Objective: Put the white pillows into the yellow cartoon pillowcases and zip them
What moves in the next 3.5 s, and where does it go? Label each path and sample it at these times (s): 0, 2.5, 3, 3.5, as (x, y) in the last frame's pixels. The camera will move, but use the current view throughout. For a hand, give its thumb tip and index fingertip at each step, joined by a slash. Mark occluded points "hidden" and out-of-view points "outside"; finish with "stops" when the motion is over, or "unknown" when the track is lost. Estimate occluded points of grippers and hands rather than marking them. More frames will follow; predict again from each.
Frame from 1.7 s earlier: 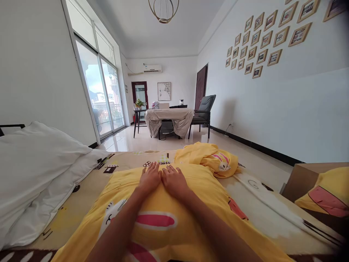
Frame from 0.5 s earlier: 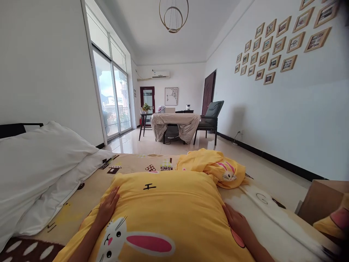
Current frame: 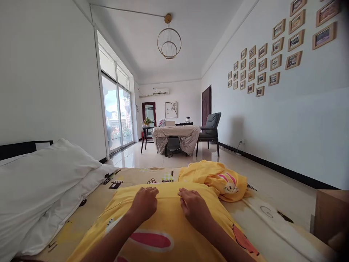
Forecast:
pillow in yellow bunny pillowcase: (165, 220) (166, 231) (167, 246) (160, 239)
left hand: (150, 196)/(157, 194) outside unknown
right hand: (185, 198)/(178, 193) outside outside outside/(192, 259)

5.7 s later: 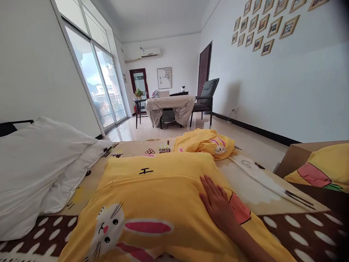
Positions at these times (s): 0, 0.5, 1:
right hand: (202, 194)/(201, 178) (235, 236)/(230, 217) (163, 155)/(164, 151)

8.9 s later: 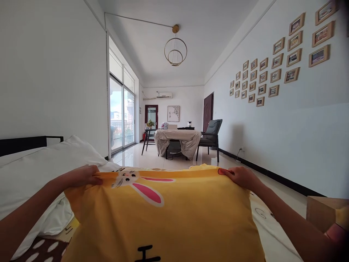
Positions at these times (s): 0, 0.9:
pillow in yellow bunny pillowcase: (164, 226) (176, 212)
left hand: (103, 181)/(96, 180) (117, 169)/(118, 174)
right hand: (222, 170)/(231, 181) (235, 167)/(243, 176)

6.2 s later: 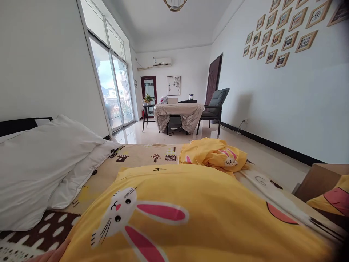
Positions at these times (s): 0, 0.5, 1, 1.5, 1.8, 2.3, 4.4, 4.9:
pillow in yellow bunny pillowcase: hidden (177, 209) (177, 204) (178, 217) (179, 216) (178, 214) (178, 144) (181, 207)

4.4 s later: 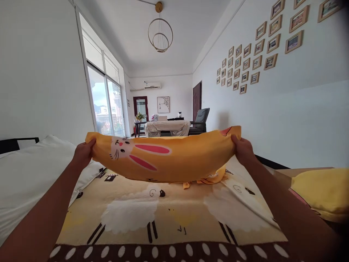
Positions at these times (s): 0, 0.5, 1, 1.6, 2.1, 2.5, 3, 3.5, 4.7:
pillow in yellow bunny pillowcase: (164, 159) (167, 219) (168, 233) (167, 233) (162, 207) (160, 204) (161, 210) (161, 210) (162, 218)
right hand: (228, 140)/(226, 143) (246, 206)/(250, 219) (207, 223)/(204, 198) (246, 243)/(244, 232) (227, 200)/(224, 204) (217, 200)/(219, 208) (162, 179)/(162, 173) (165, 188)/(164, 182) unknown

